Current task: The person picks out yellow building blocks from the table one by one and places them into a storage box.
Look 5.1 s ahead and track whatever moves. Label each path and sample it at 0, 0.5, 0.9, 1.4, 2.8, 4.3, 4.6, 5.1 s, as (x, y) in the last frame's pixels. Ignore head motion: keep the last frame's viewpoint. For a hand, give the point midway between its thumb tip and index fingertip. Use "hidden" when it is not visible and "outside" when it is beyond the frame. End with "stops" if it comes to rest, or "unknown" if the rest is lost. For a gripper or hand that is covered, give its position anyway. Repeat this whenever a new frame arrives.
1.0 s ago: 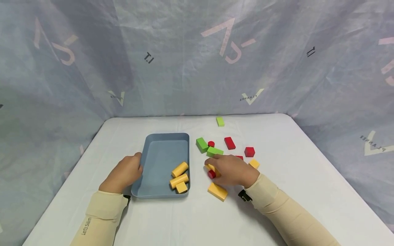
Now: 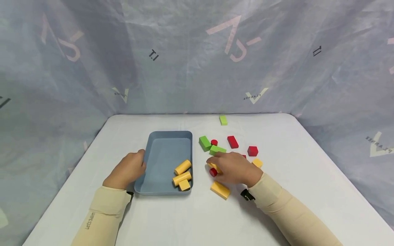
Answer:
yellow rectangular block: (215, 167) (212, 161) (210, 160) (202, 161) (184, 162) (182, 166) stops
right hand: (212, 171) (209, 165) (208, 164) (204, 162) (188, 166) (181, 177) stops

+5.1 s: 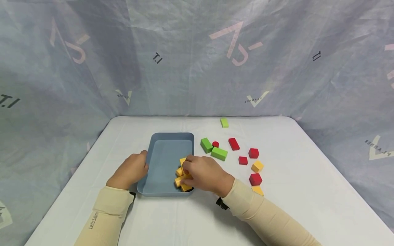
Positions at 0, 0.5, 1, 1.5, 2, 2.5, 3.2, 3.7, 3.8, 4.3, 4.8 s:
yellow rectangular block: (184, 165) (184, 162) (180, 155) stops
right hand: (185, 181) (186, 177) (186, 167) (188, 169) (188, 170) (189, 169) (191, 174) (195, 175) (195, 175) (199, 178) (202, 182)

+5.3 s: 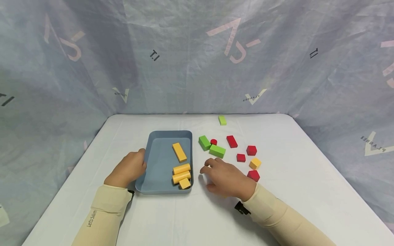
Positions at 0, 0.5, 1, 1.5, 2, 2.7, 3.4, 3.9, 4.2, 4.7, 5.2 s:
yellow rectangular block: (220, 188) (220, 188) (218, 185) (221, 184) (225, 184) (222, 179) (215, 176) (209, 174) (206, 175) (198, 176) (189, 177)
right hand: (205, 181) (209, 183) (213, 184) (216, 184) (220, 181) (221, 180) (214, 176) (207, 172) (203, 171) (203, 174) (201, 175)

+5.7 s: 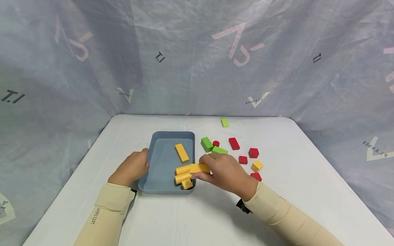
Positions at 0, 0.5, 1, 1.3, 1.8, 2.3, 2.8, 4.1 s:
yellow rectangular block: (200, 168) (195, 165) (191, 162) (187, 161) (182, 163) (180, 162) (179, 159) (176, 158)
right hand: (197, 173) (195, 169) (195, 164) (192, 166) (189, 169) (187, 168) (186, 165) (181, 165)

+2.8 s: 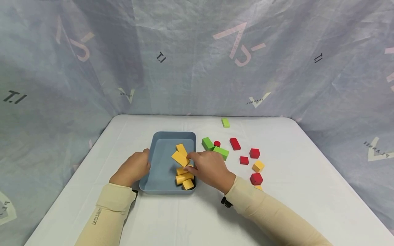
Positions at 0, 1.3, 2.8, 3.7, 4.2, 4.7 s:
yellow rectangular block: (180, 159) (177, 158) (173, 159) stops
right hand: (187, 165) (182, 165) (178, 165) stops

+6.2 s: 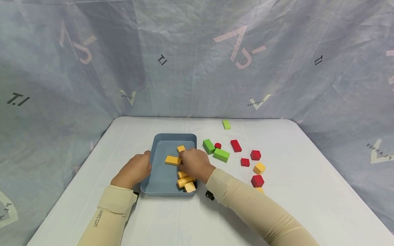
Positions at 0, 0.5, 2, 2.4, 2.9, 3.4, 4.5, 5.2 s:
right hand: (179, 164) (182, 161) (198, 159) (204, 161) (211, 160) (220, 159) (240, 162) (251, 166)

